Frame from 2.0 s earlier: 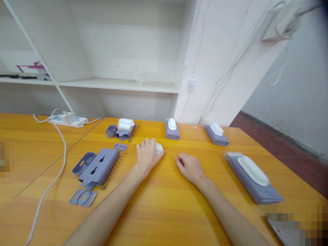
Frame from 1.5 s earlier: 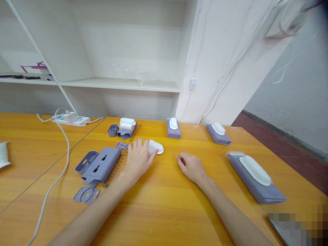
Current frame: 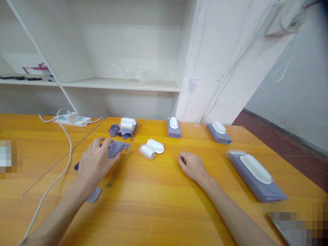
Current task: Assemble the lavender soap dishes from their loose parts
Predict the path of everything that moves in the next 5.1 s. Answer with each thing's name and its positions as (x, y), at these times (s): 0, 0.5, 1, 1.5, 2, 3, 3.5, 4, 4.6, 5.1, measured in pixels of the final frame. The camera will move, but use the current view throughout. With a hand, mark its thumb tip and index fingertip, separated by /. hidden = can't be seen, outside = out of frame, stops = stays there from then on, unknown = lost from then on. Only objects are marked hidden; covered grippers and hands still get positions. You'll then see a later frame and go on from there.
lavender soap dish body: (107, 152) (163, 172) (178, 167) (177, 163) stops
white roller insert: (147, 151) (147, 151) (147, 151) (147, 151) (147, 151) (144, 149) (159, 149) (176, 153) (180, 155) (186, 151)
clear plastic roller cap: (146, 152) (146, 152) (146, 152) (146, 152) (146, 152) hidden hidden (176, 151) (180, 153) (186, 148)
left hand: (118, 152)/(113, 141) (166, 183)/(171, 167) (186, 182)/(187, 164) (182, 176)/(184, 161) (178, 171)/(177, 160) (158, 152)/(156, 152) (165, 157)/(166, 156) (174, 170)/(180, 167) (178, 172)/(172, 150) (179, 173)/(172, 150)
right hand: (180, 157)/(182, 162) (182, 154)/(183, 160) (191, 146)/(192, 154) (190, 145)/(191, 153) (190, 147)/(189, 152) (190, 147)/(190, 153) (190, 148)/(189, 153) (187, 154)/(186, 146) (173, 156)/(177, 150) (187, 144)/(187, 140)

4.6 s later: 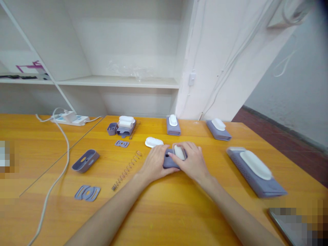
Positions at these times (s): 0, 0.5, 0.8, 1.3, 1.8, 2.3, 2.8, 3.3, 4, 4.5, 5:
white roller insert: (179, 152) (186, 148) (198, 146) (205, 144) (207, 138) (190, 148) (186, 150) (184, 154) stops
clear plastic roller cap: (179, 150) (186, 145) (196, 143) (199, 145) (202, 147) (206, 149) stops
right hand: (172, 154)/(176, 148) (187, 142)/(186, 138) (199, 140)/(192, 140) (201, 142)/(206, 142) (207, 137)/(208, 133) (189, 142)/(188, 140) (186, 144)/(186, 142) (184, 146)/(183, 147) stops

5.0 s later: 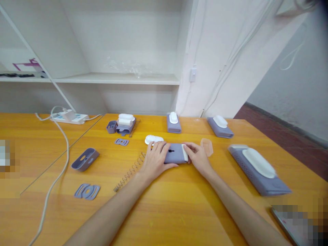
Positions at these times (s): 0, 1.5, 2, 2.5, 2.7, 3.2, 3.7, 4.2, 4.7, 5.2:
lavender soap dish body: (171, 154) (169, 150) (169, 149) (168, 148) (166, 145) (170, 151) (170, 152) (171, 153) (172, 155) (172, 155)
white roller insert: (185, 152) (182, 147) (181, 145) (179, 143) (176, 140) (183, 149) (184, 150) (184, 152) (185, 155) (186, 155)
clear plastic roller cap: (207, 147) (207, 147) (206, 146) (197, 145) (184, 152) (187, 151) (187, 151) (188, 153) (188, 156) (188, 155)
left hand: (178, 166)/(171, 146) (175, 160)/(167, 144) (175, 159)/(167, 142) (174, 157)/(164, 141) (172, 154)/(161, 138) (176, 162)/(169, 143) (176, 163)/(169, 144) (178, 166)/(170, 145) (178, 168)/(172, 146) (178, 169)/(171, 147)
right hand: (184, 145)/(181, 145) (176, 159)/(181, 140) (195, 146)/(195, 142) (196, 148)/(203, 137) (185, 156)/(188, 137) (189, 145)/(193, 135) (188, 145)/(187, 142) (187, 146)/(190, 153) (186, 148)/(186, 156) (188, 146)/(185, 153)

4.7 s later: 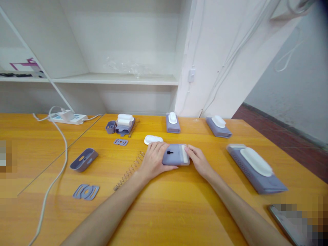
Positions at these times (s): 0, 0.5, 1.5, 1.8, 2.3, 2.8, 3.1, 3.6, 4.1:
white oval brush attachment: (153, 139) (153, 139) (154, 140) (154, 140) (153, 138) (170, 146) (170, 147) (170, 149) (168, 146)
left hand: (177, 168)/(171, 146) (178, 168)/(170, 147) (145, 140)/(149, 134) (146, 142)/(152, 135) (154, 141)/(152, 135) (165, 155)/(169, 145) (163, 154)/(169, 145) (164, 156)/(169, 145) (162, 149)/(162, 139)
right hand: (185, 147)/(185, 155) (187, 145)/(184, 153) (179, 156)/(180, 142) (177, 159)/(177, 148) (181, 155)/(179, 148) (180, 155)/(178, 146) (180, 155)/(178, 147) (179, 158)/(177, 147) (175, 161)/(177, 144)

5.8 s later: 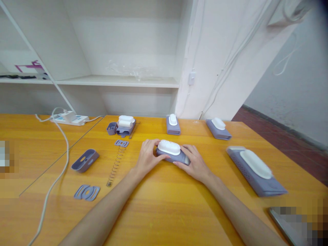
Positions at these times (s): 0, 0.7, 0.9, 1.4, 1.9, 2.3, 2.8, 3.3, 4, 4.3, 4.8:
white oval brush attachment: (169, 147) (169, 148) (169, 147) (171, 148) (172, 148) (172, 147) (172, 145) (172, 144) (172, 139) stops
lavender soap dish body: (172, 156) (171, 156) (171, 156) (172, 157) (173, 156) (172, 155) (173, 154) (173, 152) (172, 146) stops
white roller insert: hidden hidden hidden hidden hidden hidden hidden (187, 148) (186, 145) (187, 141) (187, 141)
clear plastic roller cap: (187, 160) (185, 158) (186, 158) (186, 158) (187, 157) (188, 156) (188, 153) (189, 149) (187, 146) (188, 142) (188, 142)
left hand: (169, 156)/(161, 143) (171, 155)/(161, 143) (170, 154)/(161, 144) (169, 153)/(161, 143) (160, 144)/(157, 144) (154, 142)/(152, 146) (156, 145)/(153, 153) (159, 148)/(156, 156) stops
right hand: (176, 162)/(177, 147) (175, 162)/(178, 144) (175, 162)/(178, 143) (176, 163)/(179, 143) (177, 161)/(180, 141) (178, 160)/(181, 141) (179, 158)/(181, 144) (177, 163)/(181, 167) (175, 163)/(174, 152) (180, 158)/(179, 149) (179, 156)/(179, 153)

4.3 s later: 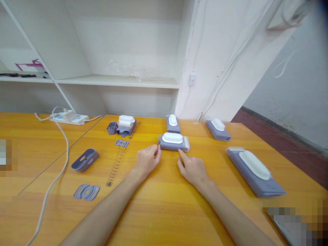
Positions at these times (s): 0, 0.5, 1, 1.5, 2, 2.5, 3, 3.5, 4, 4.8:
long metal coil spring: (116, 166) (116, 166) (116, 166) (142, 164) (169, 163) (165, 162) (173, 153) (174, 153) (176, 153) (181, 149)
lavender slotted pressure plate: (86, 192) (86, 192) (86, 192) (86, 192) (86, 192) (86, 192) (92, 193) (97, 195) (101, 195) (150, 175)
left hand: (159, 148)/(156, 155) (159, 148)/(156, 154) (161, 160)/(157, 161) (119, 160)/(125, 152) (166, 168)/(168, 163) (156, 169)/(155, 162) (103, 188)/(104, 176) (108, 190)/(111, 180) (114, 194)/(108, 180) (158, 177)/(159, 163)
right hand: (180, 158)/(179, 149) (179, 157)/(178, 153) (177, 157)/(180, 160) (177, 158)/(176, 156) (173, 162)/(167, 156) (176, 158)/(172, 153) (176, 157)/(175, 152) (177, 156)/(176, 152) (177, 156)/(176, 152) (177, 155)/(178, 149)

